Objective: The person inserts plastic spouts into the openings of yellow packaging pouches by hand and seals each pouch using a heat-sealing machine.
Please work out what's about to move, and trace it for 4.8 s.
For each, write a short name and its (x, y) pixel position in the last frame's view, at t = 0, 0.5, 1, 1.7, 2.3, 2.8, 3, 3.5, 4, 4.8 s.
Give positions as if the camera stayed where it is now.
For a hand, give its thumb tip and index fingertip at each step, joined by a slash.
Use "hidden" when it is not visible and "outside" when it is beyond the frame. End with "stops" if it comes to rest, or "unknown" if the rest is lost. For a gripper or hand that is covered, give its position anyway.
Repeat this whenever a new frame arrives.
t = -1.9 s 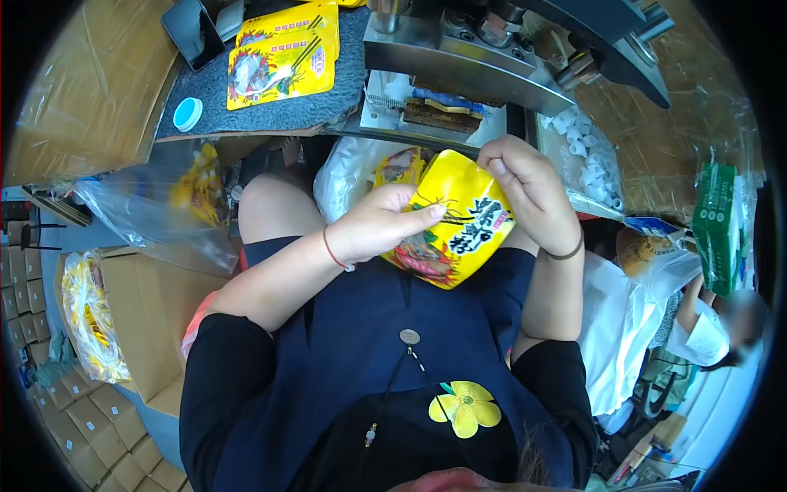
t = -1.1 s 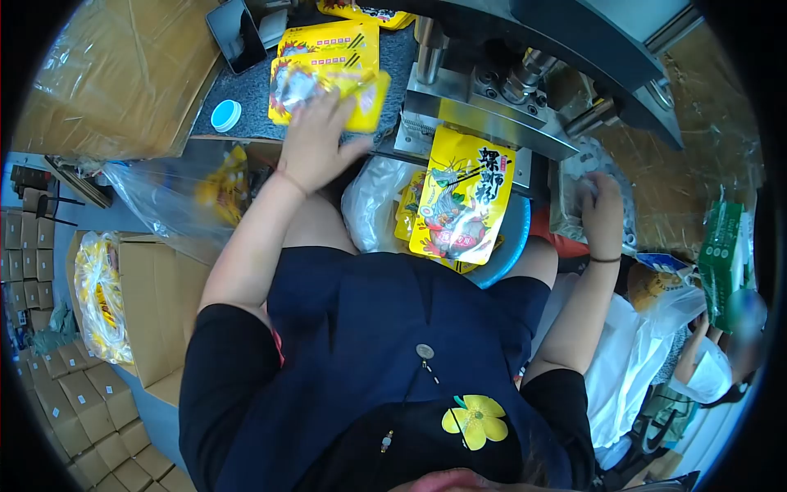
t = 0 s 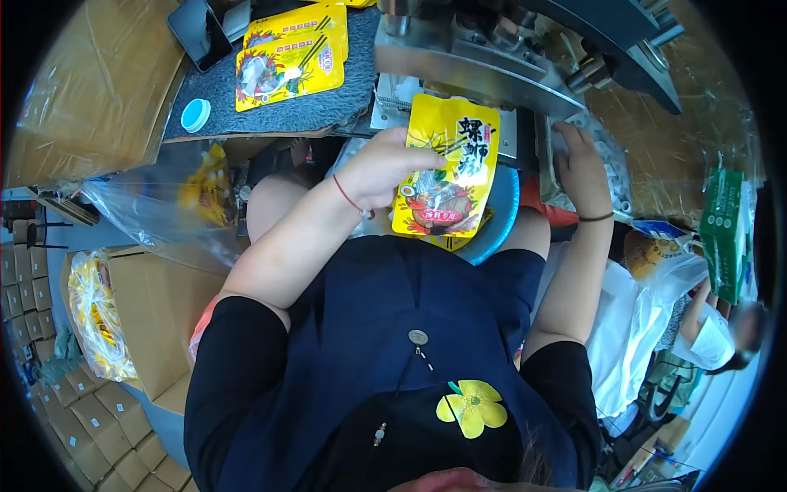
yellow printed pouch: (288, 70) (320, 103) (446, 204) (446, 173) (446, 173) hidden hidden hidden hidden hidden
yellow printed pouch: hidden hidden (291, 70) (291, 70) (422, 176) (456, 198) (466, 199) (474, 254) (455, 188) (454, 175)
yellow printed pouch: hidden hidden hidden hidden (296, 45) (296, 45) (296, 45) (296, 45) (296, 45) (296, 76)
white plastic spout: hidden hidden hidden hidden (490, 166) (495, 149) (536, 158) (517, 203) (470, 112) hidden
left hand: (447, 162)/(459, 146) (331, 129)/(331, 97) (435, 210)/(434, 206) (388, 106)/(367, 82) (396, 173)/(401, 168) (449, 195)/(453, 194) (454, 205)/(452, 211) (467, 259)/(477, 259) (450, 187)/(462, 176) (325, 62)/(306, 33)
right hand: (563, 150)/(560, 124) (592, 151)/(590, 136) (483, 150)/(481, 139) (567, 165)/(570, 150) (479, 166)/(477, 152) (498, 159)/(504, 146) (539, 159)/(539, 151) (550, 198)/(546, 169) (554, 136)/(565, 124) (561, 144)/(562, 128)

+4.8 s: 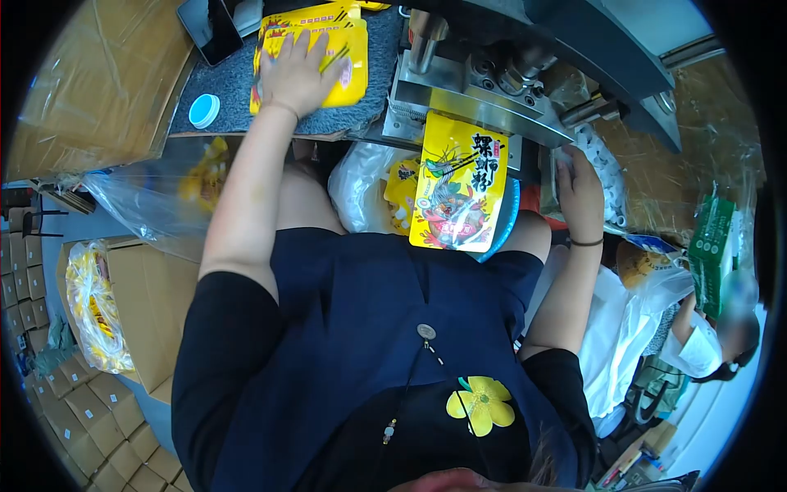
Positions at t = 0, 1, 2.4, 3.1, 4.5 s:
yellow printed pouch: (307, 76) (478, 241) (483, 226) hidden hidden
yellow printed pouch: hidden (323, 99) (284, 99) (456, 221) (472, 178)
yellow printed pouch: hidden hidden hidden (307, 113) (427, 170)
white plastic spout: (563, 157) (519, 194) hidden hidden hidden
white plastic spout: hidden hidden (515, 181) (489, 165) hidden
left hand: (338, 64)/(320, 33) (471, 224)/(480, 225) (276, 112)/(270, 101) (445, 215)/(448, 212) (391, 197)/(395, 184)
right hand: (563, 160)/(566, 145) (520, 193)/(509, 184) (514, 178)/(515, 173) (490, 173)/(493, 165) (491, 213)/(504, 207)

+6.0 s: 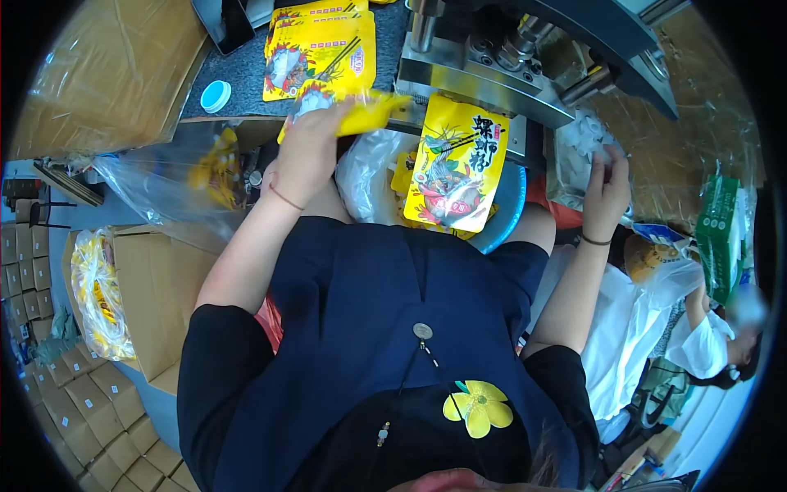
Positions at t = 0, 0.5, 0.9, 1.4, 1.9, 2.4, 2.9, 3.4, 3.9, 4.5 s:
yellow printed pouch: (344, 116) (470, 213) (483, 219) (459, 161) (458, 164) hidden hidden hidden hidden hidden
yellow printed pouch: (317, 66) (317, 66) (317, 66) (317, 66) (344, 114) (466, 200) (461, 162) (459, 164) hidden hidden
yellow printed pouch: hidden hidden hidden hidden (323, 70) (323, 70) (323, 70) (361, 102) (469, 213) (479, 224)
white plastic spout: hidden (514, 164) (535, 174) hidden hidden hidden hidden hidden hidden hidden
white plastic spout: hidden hidden hidden hidden (589, 165) (505, 147) hidden hidden hidden hidden
white plastic spout: hidden hidden hidden hidden hidden hidden hidden (580, 153) (509, 156) (518, 177)
left hand: (347, 128)/(353, 110) (459, 200)/(470, 200) (479, 219)/(486, 218) (457, 155)/(467, 150) (351, 124)/(349, 100) (456, 194)/(464, 198) (459, 163)/(470, 150) (346, 126)/(348, 106) (464, 208)/(472, 206) (481, 224)/(486, 227)
right hand: (598, 156)/(604, 147) (521, 165)/(516, 153) (534, 174)/(528, 165) (558, 190)/(567, 187) (584, 172)/(587, 152) (512, 146)/(510, 145) (570, 164)/(568, 151) (571, 156)/(573, 149) (508, 147)/(507, 147) (518, 180)/(515, 166)

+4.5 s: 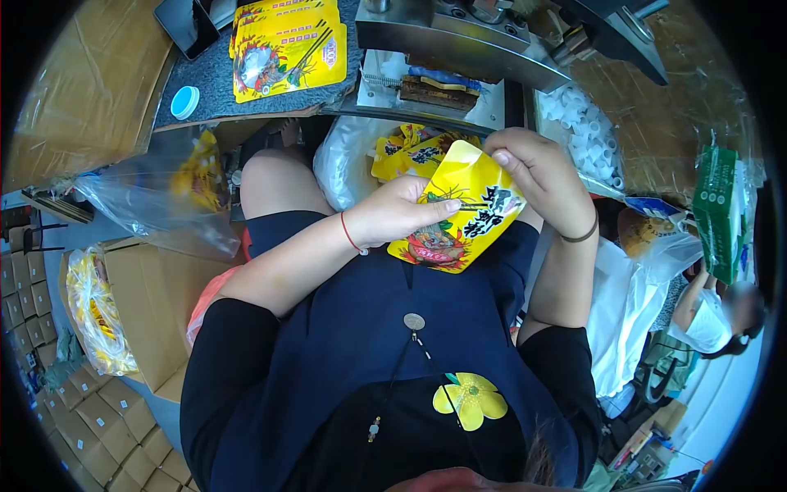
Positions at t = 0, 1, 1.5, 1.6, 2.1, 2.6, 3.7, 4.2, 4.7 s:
yellow printed pouch: (457, 208) (434, 147) hidden hidden hidden hidden hidden hidden hidden
yellow printed pouch: (290, 63) (326, 92) (447, 185) (448, 191) (435, 142) (431, 145) hidden hidden hidden
yellow printed pouch: hidden (287, 56) (287, 56) (287, 56) (287, 56) (315, 85) (429, 145) (430, 146) hidden
yellow printed pouch: hidden hidden hidden hidden hidden hidden (286, 59) (350, 105) (453, 202)
white plastic spout: hidden (577, 124) (473, 130) (483, 138) hidden hidden hidden hidden hidden
white plastic spout: hidden hidden hidden hidden (560, 148) (543, 151) hidden hidden hidden
left hand: (460, 208)/(466, 210) (303, 111)/(304, 94) (437, 184)/(436, 179) (440, 181)/(449, 182) (433, 142)/(446, 129) (323, 111)/(321, 84) (417, 120)/(417, 103) (320, 118)/(326, 110) (451, 203)/(463, 203)
right hand: (495, 158)/(491, 144) (576, 128)/(582, 114) (470, 135)/(474, 126) (485, 140)/(486, 134) (557, 159)/(553, 132) (526, 157)/(532, 135) (554, 132)/(554, 121) (497, 138)/(495, 129) (494, 135)/(489, 136)

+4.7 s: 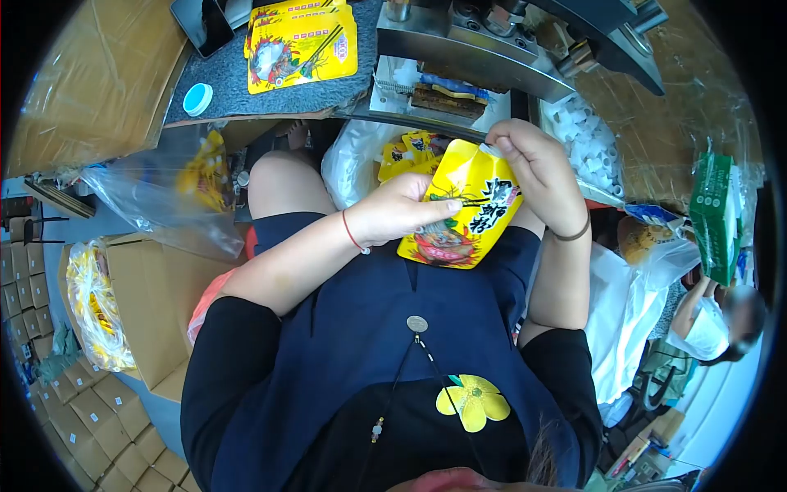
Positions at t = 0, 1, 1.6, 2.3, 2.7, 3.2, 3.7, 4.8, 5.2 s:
yellow printed pouch: (461, 205) (443, 151) hidden hidden hidden hidden hidden hidden hidden
yellow printed pouch: (303, 58) (314, 66) (460, 184) (479, 208) (443, 151) (442, 151) hidden hidden hidden
yellow printed pouch: hidden hidden (316, 64) (316, 64) (316, 64) (349, 94) (457, 204) (453, 150) hidden
yellow printed pouch: hidden hidden hidden hidden hidden (302, 54) (302, 54) (386, 128) (452, 201)
white plastic spout: hidden (576, 172) (486, 126) (513, 153) hidden hidden hidden hidden hidden
white plastic spout: hidden hidden hidden hidden hidden (529, 143) (493, 143) hidden hidden
left hand: (459, 205)/(470, 206) (326, 93)/(322, 59) (448, 192)/(445, 191) (468, 216)/(480, 210) (437, 137)/(443, 126) (328, 119)/(327, 102) (458, 209)/(467, 204) (363, 143)/(363, 134) (455, 196)/(464, 193)
right hand: (501, 142)/(497, 142) (573, 181)/(574, 167) (485, 127)/(490, 123) (544, 135)/(541, 123) (555, 141)/(560, 124) (537, 140)/(533, 134) (492, 141)/(490, 136) (506, 146)/(503, 140) (498, 149)/(490, 140)

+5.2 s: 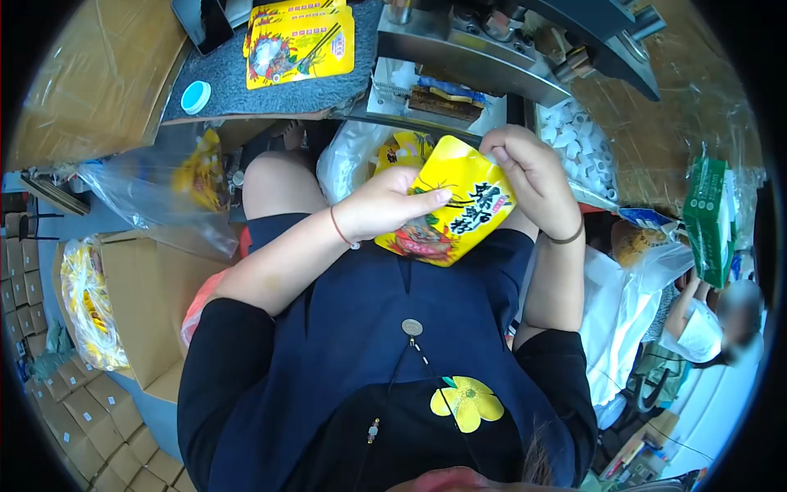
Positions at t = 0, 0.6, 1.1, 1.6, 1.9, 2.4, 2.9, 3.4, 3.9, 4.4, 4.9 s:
yellow printed pouch: (448, 203) (438, 151) (438, 151) hidden hidden hidden hidden hidden hidden hidden hidden
yellow printed pouch: (300, 53) (300, 53) (361, 118) (457, 208) (440, 157) (439, 153) hidden hidden hidden hidden hidden
yellow printed pouch: hidden hidden (313, 67) (313, 67) (313, 67) (321, 79) (445, 162) (459, 210) (437, 154) (436, 153) hidden
yellow printed pouch: hidden hidden hidden hidden hidden hidden (299, 49) (299, 49) (299, 49) (348, 105) (453, 209)
white plastic spout: hidden hidden hidden hidden hidden (566, 143) (496, 125) (494, 154) hidden hidden hidden
white plastic spout: hidden hidden hidden hidden hidden hidden hidden hidden (559, 156) (510, 143) (487, 155)
left hand: (451, 197)/(460, 195) (387, 91)/(381, 70) (344, 132)/(345, 126) (451, 208)/(460, 206) (438, 147)/(448, 145) (332, 101)/(329, 67) (422, 169)/(418, 168) (458, 210)/(469, 210) (413, 117)/(411, 104) (335, 126)/(338, 113) (456, 205)/(468, 204)
right hand: (494, 152)/(486, 143) (552, 142)/(554, 123) (495, 150)/(491, 140) (501, 150)/(496, 143) (558, 151)/(562, 139) (566, 142)/(574, 134) (485, 129)/(494, 119) (498, 152)/(492, 143) (556, 157)/(561, 141) (515, 150)/(515, 137) (491, 152)/(487, 147)

